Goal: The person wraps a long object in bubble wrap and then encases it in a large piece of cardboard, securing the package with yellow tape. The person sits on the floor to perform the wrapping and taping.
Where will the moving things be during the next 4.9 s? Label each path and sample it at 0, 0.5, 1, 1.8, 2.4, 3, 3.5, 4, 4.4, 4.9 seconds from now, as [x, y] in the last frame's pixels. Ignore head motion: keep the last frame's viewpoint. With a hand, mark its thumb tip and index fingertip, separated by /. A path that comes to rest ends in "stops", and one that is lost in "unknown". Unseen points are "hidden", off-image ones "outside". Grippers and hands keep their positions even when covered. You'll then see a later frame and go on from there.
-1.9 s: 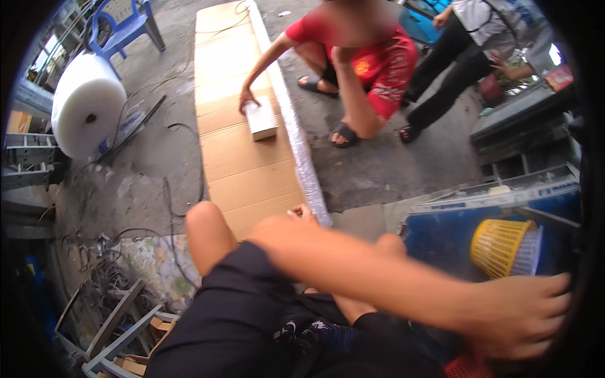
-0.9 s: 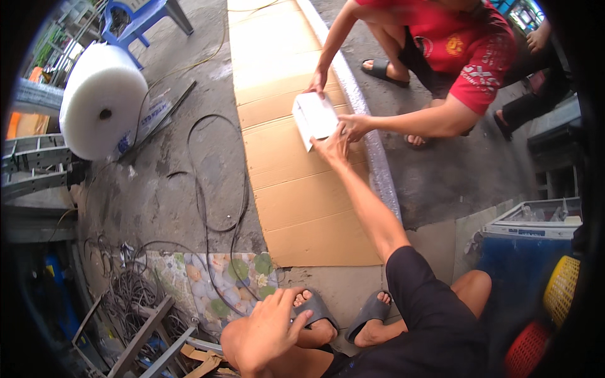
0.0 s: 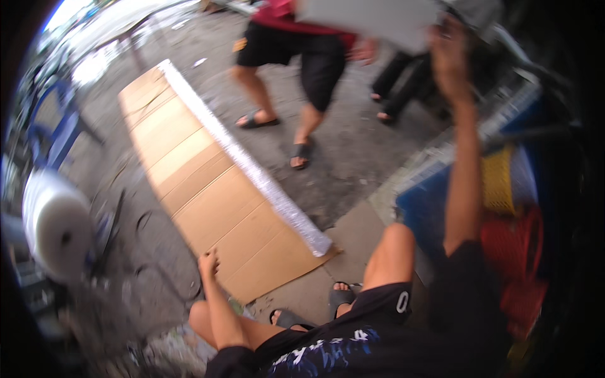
long bubble-wrapped object: [232, 149] [232, 147] [239, 156] [239, 162] [264, 154] [296, 162] [268, 154] [275, 158] [289, 184] [285, 170]
large cardboard sheet with yellow tape: [197, 175] [197, 176] [201, 180] [200, 187] [220, 182] [259, 194] [239, 179] [245, 184] [245, 176] [245, 176]
left hand: [215, 249]/[214, 255] [224, 274]/[214, 283] [221, 275]/[215, 280] [219, 279]/[219, 287] [250, 281]/[252, 291] [278, 297]/[270, 287] [170, 322]/[173, 327] [135, 166]/[137, 164] [224, 136]/[247, 122] [246, 139]/[258, 131]
right hand: [424, 28]/[431, 21] [302, 233]/[316, 222] [303, 239]/[315, 226] [297, 243]/[312, 225] [331, 228]/[337, 218] [369, 233]/[376, 213] [381, 256]/[388, 232] [384, 254]/[391, 228] [378, 273]/[384, 254] [370, 278]/[382, 258]

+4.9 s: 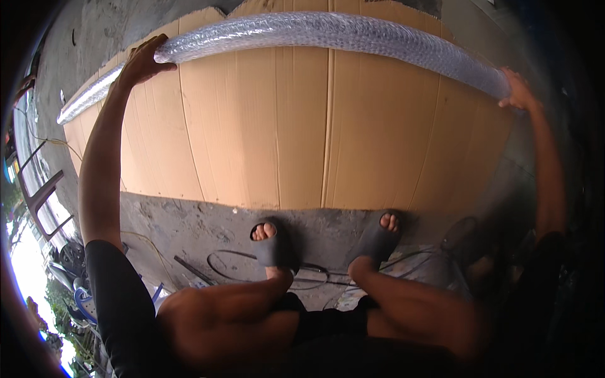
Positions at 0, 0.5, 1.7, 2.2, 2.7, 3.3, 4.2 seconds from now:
long bubble-wrapped object: [269, 29] [237, 175] [207, 177] [234, 196] [284, 180] [290, 197] [273, 171]
left hand: [169, 66]/[168, 37] [217, 180]/[217, 162] [166, 178]/[163, 157] [179, 196]/[173, 180] [198, 194]/[183, 168] [190, 195]/[181, 166] [189, 193]/[183, 159]
right hand: [504, 109]/[499, 67] [461, 195]/[456, 166] [414, 202]/[410, 181] [406, 207]/[400, 187] [402, 200]/[401, 172] [401, 355]/[404, 350] [354, 202]/[353, 181]

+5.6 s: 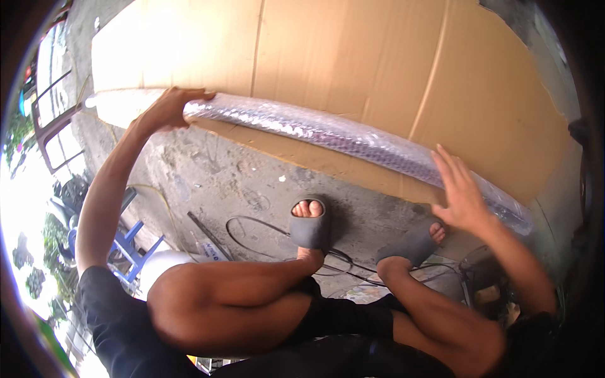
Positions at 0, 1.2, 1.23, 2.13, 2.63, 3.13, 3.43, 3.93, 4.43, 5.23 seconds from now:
long bubble-wrapped object: [302, 125] [355, 123] [354, 123] [352, 104] [223, 87] [210, 83] [210, 84] [204, 89] [205, 90] [198, 90]
large cardboard sheet with yellow tape: [331, 66] [400, 57] [397, 55] [355, 65] [261, 34] [251, 37] [249, 42] [209, 59] [213, 54] [196, 55]
left hand: [185, 126]/[211, 94] [167, 116]/[187, 92] [167, 117]/[188, 90] [373, 122]/[344, 99] [387, 118]/[361, 91] [388, 142]/[377, 105] [208, 170]/[219, 166] [147, 112]/[165, 123] [139, 98]/[159, 106] [124, 100]/[133, 99]
right hand: [435, 207]/[436, 151] [470, 172]/[485, 161] [471, 171]/[485, 161] [481, 157]/[487, 153] [236, 123]/[236, 91] [236, 78]/[252, 67] [244, 79]/[257, 72] [253, 86]/[262, 76] [257, 92]/[266, 82] [257, 92]/[271, 83]

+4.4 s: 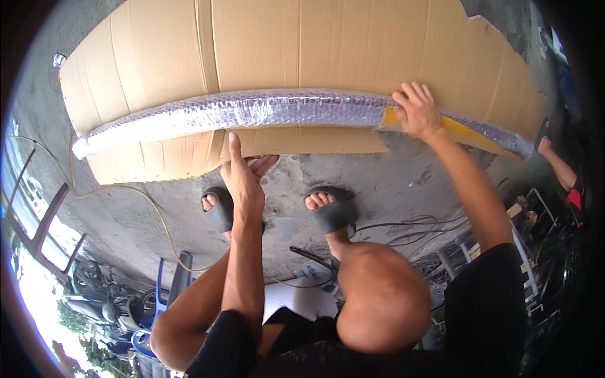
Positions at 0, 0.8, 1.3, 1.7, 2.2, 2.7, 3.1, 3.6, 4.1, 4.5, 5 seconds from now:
long bubble-wrapped object: [302, 107] [272, 107] [265, 107] [273, 103] [283, 100] [265, 101] [242, 98] [224, 95] [208, 99] [212, 100] [205, 102]
large cardboard sheet with yellow tape: [302, 61] [262, 65] [257, 55] [276, 48] [286, 40] [265, 42] [242, 40] [222, 39] [202, 38] [210, 39] [202, 43]
left hand: [231, 137]/[253, 141] [169, 149]/[171, 143] [177, 114]/[153, 149] [179, 89]/[149, 130] [187, 79]/[152, 110] [185, 90]/[151, 120] [182, 96]/[151, 128] [166, 107]/[157, 134] [104, 110]/[90, 148] [111, 116]/[92, 145] [114, 116]/[96, 142]
right hand: [394, 108]/[396, 97] [400, 110]/[403, 98] [401, 111]/[401, 99] [398, 110]/[397, 99] [396, 111]/[397, 99] [367, 96]/[371, 96] [274, 110]/[276, 92] [247, 103]/[253, 88] [247, 106]/[256, 89] [246, 108]/[254, 89] [250, 132]/[235, 91]

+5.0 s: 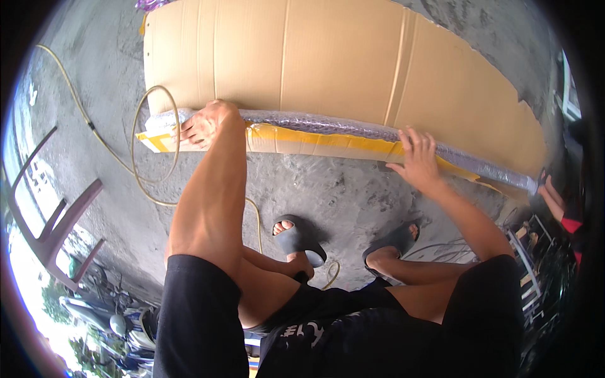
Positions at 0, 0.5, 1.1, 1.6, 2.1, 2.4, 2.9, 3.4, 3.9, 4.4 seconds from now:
long bubble-wrapped object: [369, 130] [392, 131] [397, 131] [394, 130] [394, 133] [398, 133] [400, 121] [401, 121] [420, 128] [418, 145]
large cardboard sheet with yellow tape: [378, 76] [394, 79] [406, 80] [406, 81] [400, 83] [398, 87] [408, 76] [411, 70] [427, 81] [428, 89]
left hand: [207, 109]/[174, 135] [206, 106]/[174, 129] [209, 150]/[187, 121] [240, 150]/[236, 108] [232, 148]/[240, 103] [229, 149]/[239, 104] [218, 139]/[246, 85] [237, 122]/[258, 93] [230, 121]/[250, 91] [250, 134]/[251, 107]
right hand: [388, 164]/[399, 130] [334, 157]/[350, 118] [332, 155]/[343, 117] [338, 159]/[345, 119] [342, 161]/[349, 117] [354, 149]/[353, 121] [354, 151]/[346, 109] [357, 147]/[357, 109] [470, 188]/[497, 169] [477, 182]/[488, 160]

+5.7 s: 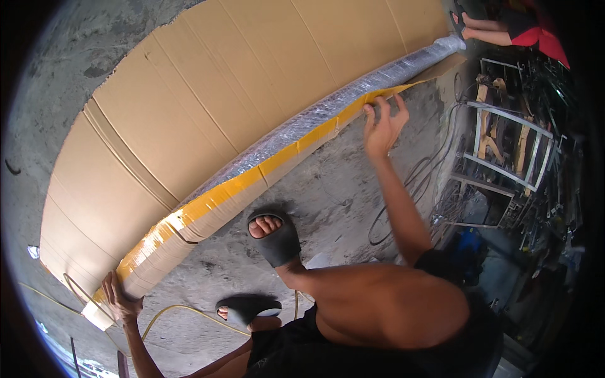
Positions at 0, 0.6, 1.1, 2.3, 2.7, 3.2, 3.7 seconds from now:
long bubble-wrapped object: [232, 170] [233, 167] [229, 161] [218, 177] [231, 186] [220, 179] [227, 187]
large cardboard sheet with yellow tape: [184, 123] [183, 117] [181, 117] [172, 134] [175, 137] [168, 132] [168, 132]
left hand: [137, 289]/[111, 270] [138, 289]/[112, 270] [134, 290]/[111, 267] [145, 284]/[119, 278] stops
right hand: [367, 104]/[380, 100] [363, 99]/[396, 82] [360, 104]/[386, 74] [339, 58]/[340, 51] [365, 98]/[352, 66] [350, 85]/[352, 76] [351, 87]/[354, 77]

